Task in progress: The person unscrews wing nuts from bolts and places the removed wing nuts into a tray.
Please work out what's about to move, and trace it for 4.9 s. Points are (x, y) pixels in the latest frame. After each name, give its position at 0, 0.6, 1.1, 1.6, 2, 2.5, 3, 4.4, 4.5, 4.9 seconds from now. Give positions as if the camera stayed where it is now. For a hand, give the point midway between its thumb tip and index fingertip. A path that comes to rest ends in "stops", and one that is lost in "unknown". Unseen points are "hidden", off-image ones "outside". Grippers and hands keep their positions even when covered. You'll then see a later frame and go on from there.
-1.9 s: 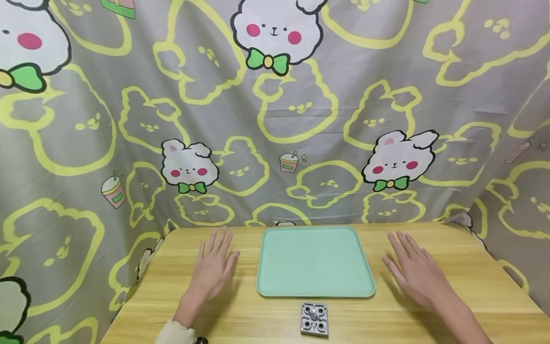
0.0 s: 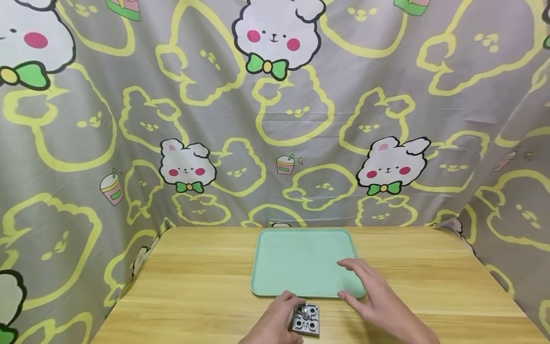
square metal plate with bolt: (306, 320) (306, 320) (302, 298) (303, 280) (303, 274) (309, 268) (310, 262) (305, 260) (307, 257) (309, 247)
metal wing nut: (305, 315) (309, 317) (308, 299) (310, 284) (310, 277) (316, 270) (317, 264) (311, 260) (313, 257) (317, 248)
left hand: (306, 325) (310, 325) (309, 300) (308, 284) (308, 276) (313, 270) (314, 266) (308, 261) (310, 259) (313, 251)
right hand: (338, 280) (328, 289) (324, 289) (319, 285) (314, 281) (316, 271) (314, 265) (311, 268) (312, 266) (321, 247)

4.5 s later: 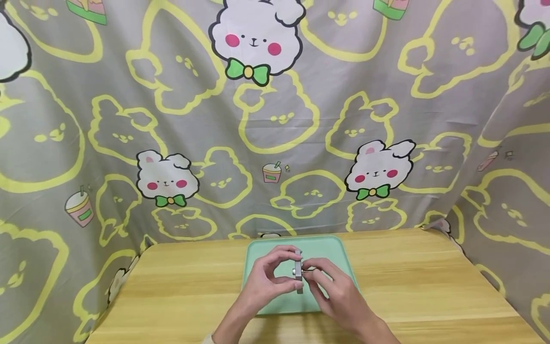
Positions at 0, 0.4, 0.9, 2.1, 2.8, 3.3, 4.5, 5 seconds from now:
square metal plate with bolt: (298, 271) (301, 260) (306, 263) (300, 268) stops
right hand: (304, 281) (313, 259) (309, 260) (305, 280) (310, 263) (307, 269) stops

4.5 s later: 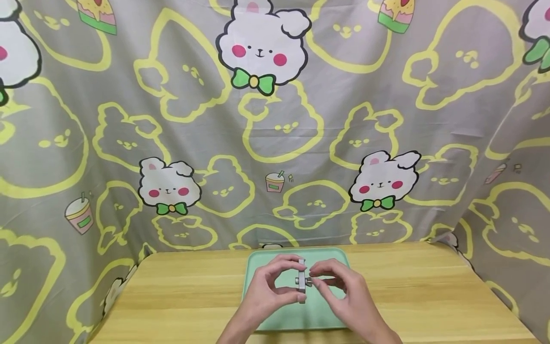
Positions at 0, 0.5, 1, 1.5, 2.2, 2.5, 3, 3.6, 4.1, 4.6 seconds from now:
right hand: (311, 281) (310, 283) (308, 287) (307, 292) (310, 282) (311, 283) (309, 290) (311, 280) stops

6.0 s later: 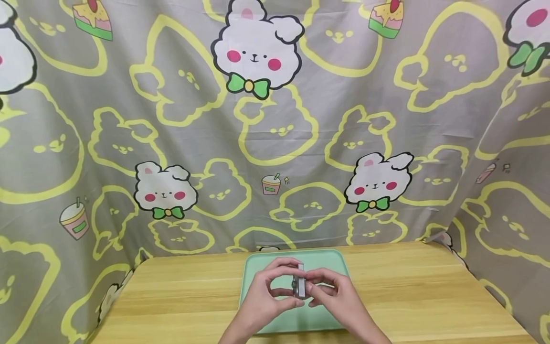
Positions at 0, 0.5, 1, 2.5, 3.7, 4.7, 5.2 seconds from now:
right hand: (304, 282) (305, 285) (302, 292) (306, 287) (307, 285) (305, 289) (302, 295)

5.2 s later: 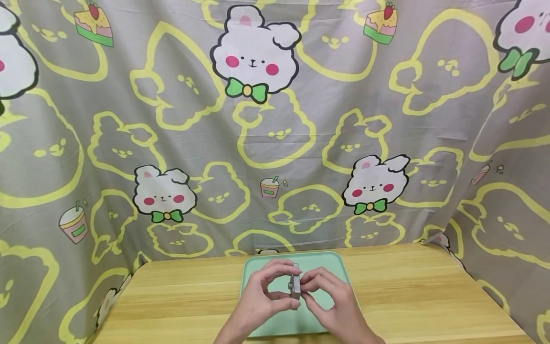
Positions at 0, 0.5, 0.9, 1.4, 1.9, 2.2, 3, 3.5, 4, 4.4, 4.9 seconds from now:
right hand: (301, 297) (302, 289) (303, 283) (304, 286) (303, 291) (302, 294) (305, 281) (304, 287) (304, 290) (302, 296) (301, 296)

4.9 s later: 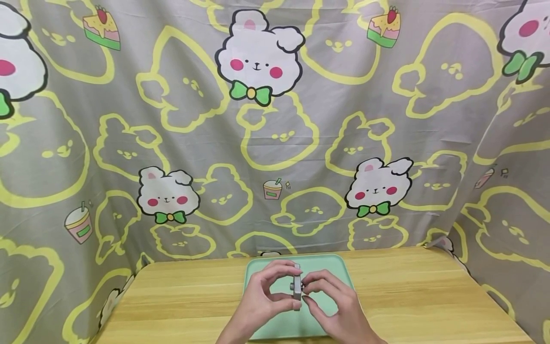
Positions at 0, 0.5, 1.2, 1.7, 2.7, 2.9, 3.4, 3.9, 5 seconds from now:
right hand: (304, 299) (308, 282) (308, 289) (307, 294) (310, 280) (307, 285) (307, 291) (305, 299) (305, 287)

